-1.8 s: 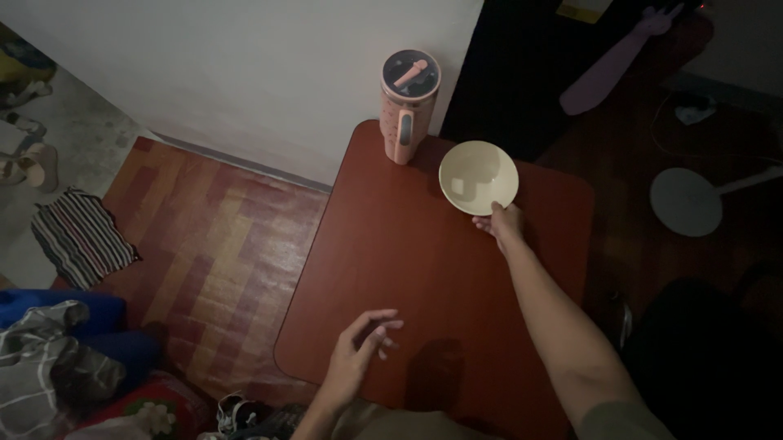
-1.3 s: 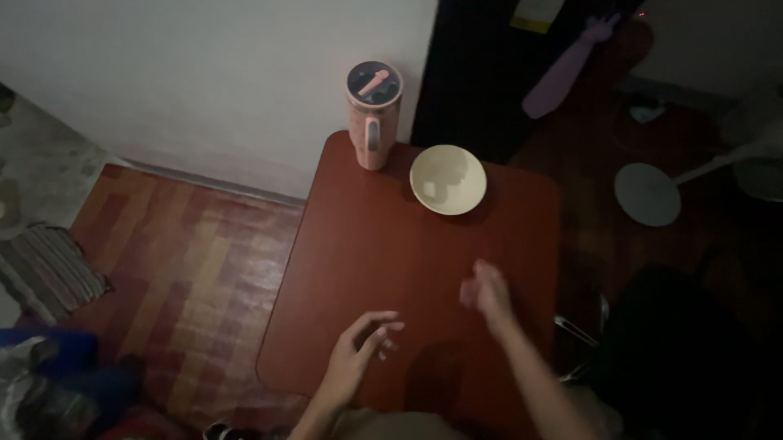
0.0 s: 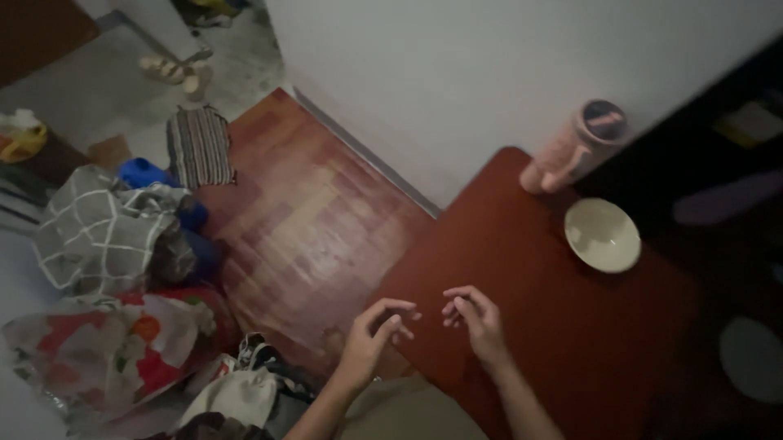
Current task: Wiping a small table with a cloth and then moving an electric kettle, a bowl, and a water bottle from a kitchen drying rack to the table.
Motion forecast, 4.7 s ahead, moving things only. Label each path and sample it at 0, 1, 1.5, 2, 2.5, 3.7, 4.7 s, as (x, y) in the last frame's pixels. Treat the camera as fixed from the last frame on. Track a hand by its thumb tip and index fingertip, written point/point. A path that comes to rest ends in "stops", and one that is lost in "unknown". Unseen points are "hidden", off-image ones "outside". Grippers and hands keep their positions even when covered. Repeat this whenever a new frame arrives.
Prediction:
left hand: (399, 314)/(410, 307) (172, 205)/(188, 196) (138, 94)/(154, 90) (92, 13)/(110, 13) outside outside outside
right hand: (460, 299)/(447, 296) (271, 175)/(265, 178) (244, 88)/(240, 94) (182, 10)/(179, 15) outside outside outside

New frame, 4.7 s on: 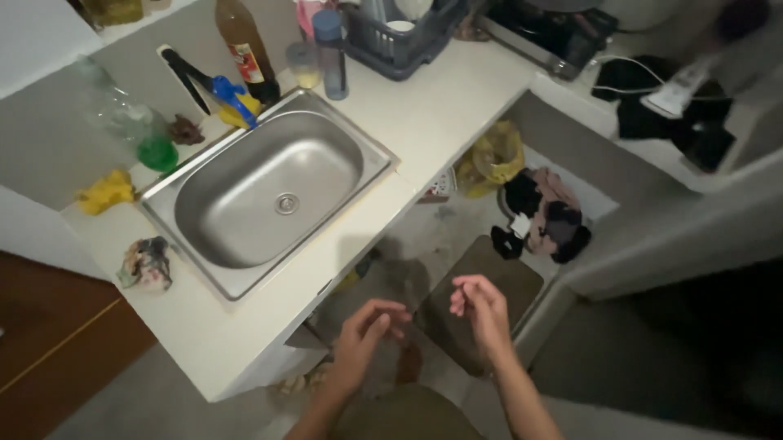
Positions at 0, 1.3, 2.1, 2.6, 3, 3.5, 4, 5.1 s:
left hand: (387, 316)/(401, 311) (369, 164)/(378, 162) (457, 73)/(462, 73) (431, 63)/(435, 63) (413, 49)/(418, 48) (406, 28)/(411, 30) (357, 15)/outside (348, 17)/(310, 4)
right hand: (469, 284)/(456, 282) (423, 161)/(413, 164) (494, 59)/(486, 64) (464, 50)/(457, 57) (457, 40)/(450, 46) (450, 20)/(444, 30) (436, 21)/(428, 29) (448, 18)/(441, 27)

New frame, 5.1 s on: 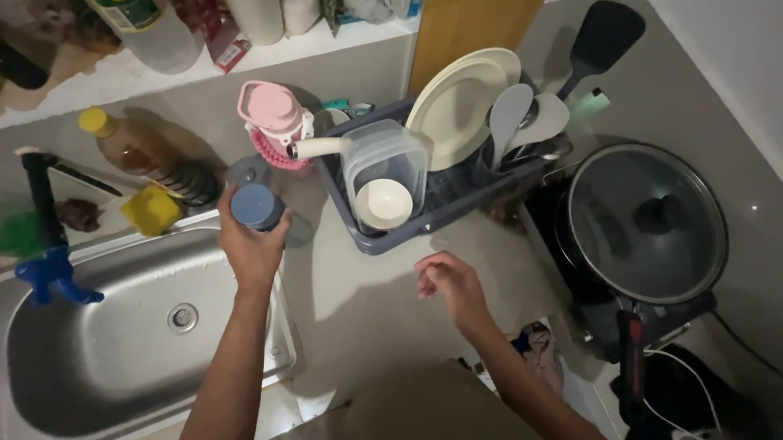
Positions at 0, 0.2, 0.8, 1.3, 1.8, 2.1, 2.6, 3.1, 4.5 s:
clear water bottle with blue lid: (269, 218) (267, 231) (357, 329) (335, 401) outside outside outside outside outside
left hand: (290, 211)/(234, 184) (288, 225)/(227, 199) (378, 347)/(339, 309) (332, 439)/(296, 416) outside outside outside outside outside
right hand: (430, 269)/(418, 271) (432, 276)/(422, 277) (367, 379)/(359, 317) outside/(320, 412) outside outside outside outside outside

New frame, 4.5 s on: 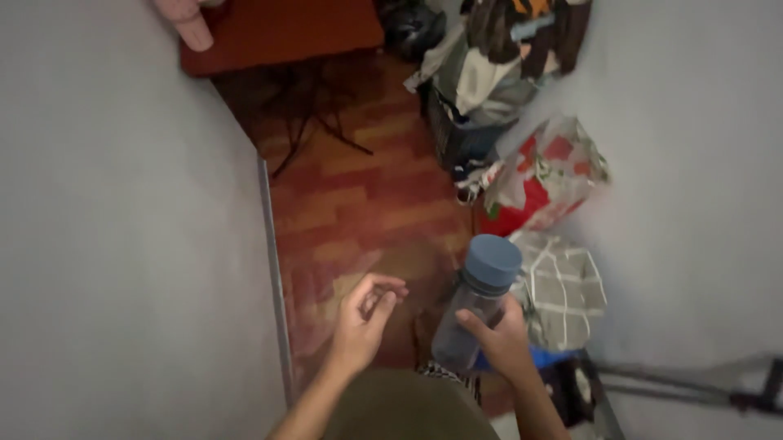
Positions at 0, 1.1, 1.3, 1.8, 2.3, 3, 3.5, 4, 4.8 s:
clear water bottle with blue lid: (475, 306) (454, 66) (432, 15) outside outside outside outside outside outside
left hand: (393, 293)/(398, 285) (391, 43)/(397, 44) outside outside outside outside outside outside outside
right hand: (461, 315)/(469, 293) (445, 74)/(457, 69) (422, 23)/(426, 27) outside outside outside outside outside outside

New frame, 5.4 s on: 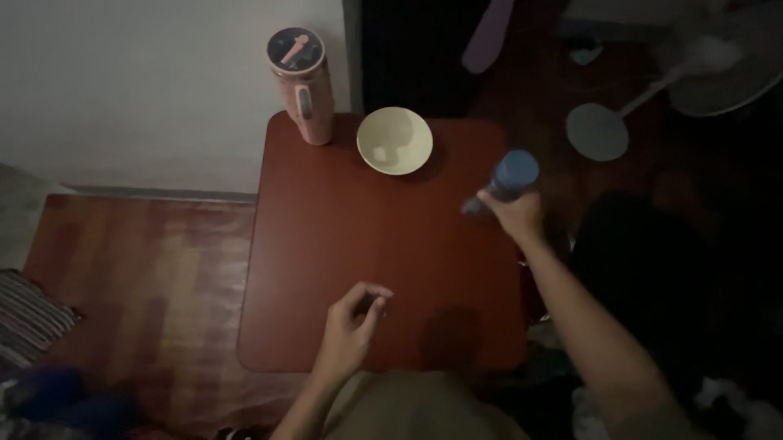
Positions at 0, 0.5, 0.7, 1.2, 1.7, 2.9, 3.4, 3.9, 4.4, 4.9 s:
clear water bottle with blue lid: (503, 183) (490, 126) (488, 115) (481, 106) (482, 108) (482, 108) (482, 108) hidden hidden hidden
left hand: (381, 294)/(390, 299) (407, 302)/(413, 302) (409, 300)/(416, 301) (409, 289)/(416, 289) (403, 290)/(409, 292) (307, 341)/(316, 340) (270, 402)/(279, 395) (210, 437)/(219, 426) (44, 437)/(55, 425) outside
right hand: (481, 195)/(495, 188) (472, 136)/(482, 129) (469, 126)/(481, 114) (463, 122)/(477, 109) (465, 138)/(485, 109) (385, 312)/(382, 313) (343, 332)/(340, 335) (267, 352)/(268, 355) (98, 355)/(102, 355) outside

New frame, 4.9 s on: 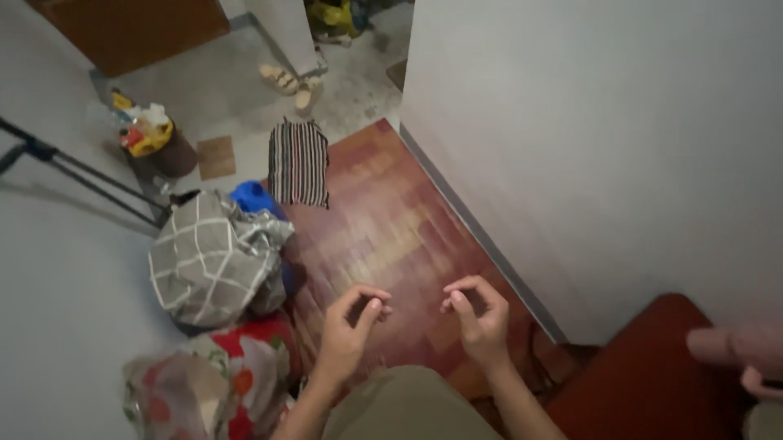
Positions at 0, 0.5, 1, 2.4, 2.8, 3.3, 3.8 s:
left hand: (378, 302)/(386, 299) (376, 166)/(380, 168) (320, 45)/(329, 49) outside outside outside outside
right hand: (456, 293)/(449, 293) (427, 155)/(423, 160) (389, 38)/(385, 44) outside outside outside outside

